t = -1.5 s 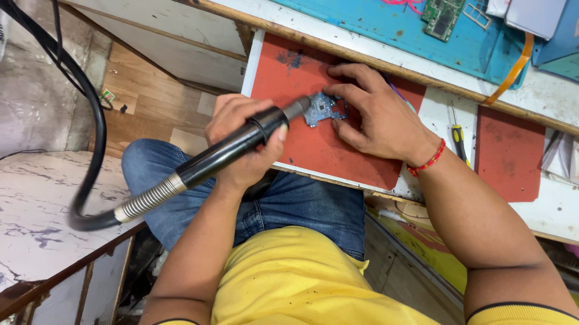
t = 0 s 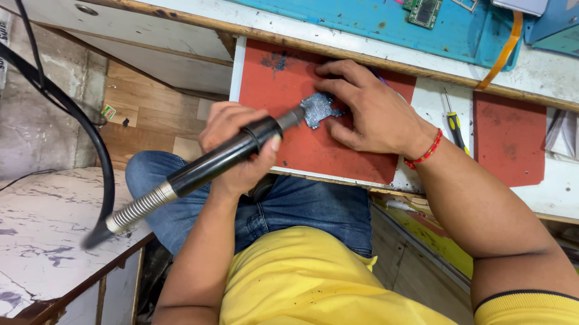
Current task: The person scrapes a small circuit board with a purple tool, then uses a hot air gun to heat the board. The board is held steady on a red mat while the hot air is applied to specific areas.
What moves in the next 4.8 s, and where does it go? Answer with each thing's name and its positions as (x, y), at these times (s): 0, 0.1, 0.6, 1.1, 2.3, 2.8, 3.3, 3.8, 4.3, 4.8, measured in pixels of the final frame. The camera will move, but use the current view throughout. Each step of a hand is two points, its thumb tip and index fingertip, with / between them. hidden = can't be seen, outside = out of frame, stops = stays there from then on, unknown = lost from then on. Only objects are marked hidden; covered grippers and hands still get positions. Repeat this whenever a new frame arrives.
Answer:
left hand: (280, 136)/(265, 116) (283, 142)/(267, 120) (277, 132)/(260, 115) (274, 129)/(256, 109) (271, 123)/(252, 105) (274, 128)/(256, 107) (278, 132)/(262, 112) (282, 138)/(266, 116) (284, 147)/(269, 123) (275, 135)/(261, 117)

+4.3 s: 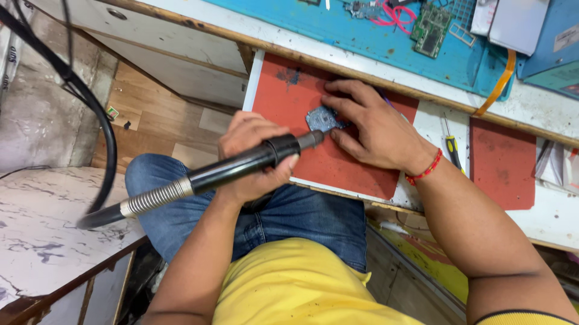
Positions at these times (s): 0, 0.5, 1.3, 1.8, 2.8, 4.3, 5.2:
black and silver hot air gun: (232, 168) (223, 163) (224, 156) (230, 171) (227, 169) (225, 163) (223, 163)
left hand: (295, 154)/(284, 130) (288, 142)/(276, 125) (290, 139)/(281, 125) (295, 154)/(283, 130) (291, 150)/(280, 129) (286, 138)/(270, 116) (285, 134)/(268, 115)

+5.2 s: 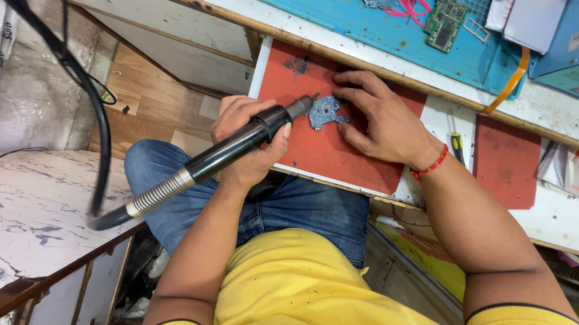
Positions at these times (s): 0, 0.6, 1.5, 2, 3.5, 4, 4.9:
left hand: (289, 124)/(272, 103) (297, 144)/(286, 120) (297, 142)/(286, 119) (297, 142)/(286, 121) (290, 132)/(276, 113) (284, 127)/(269, 108) (293, 139)/(282, 117)

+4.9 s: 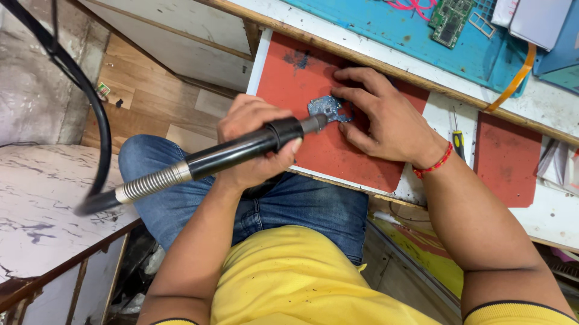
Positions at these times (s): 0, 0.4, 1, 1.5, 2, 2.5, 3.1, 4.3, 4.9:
left hand: (299, 139)/(288, 116) (287, 121)/(272, 100) (300, 140)/(289, 117) (302, 143)/(291, 115) (299, 148)/(291, 123) (298, 136)/(285, 113) (302, 133)/(289, 111) (304, 140)/(291, 116) (292, 122)/(277, 101)

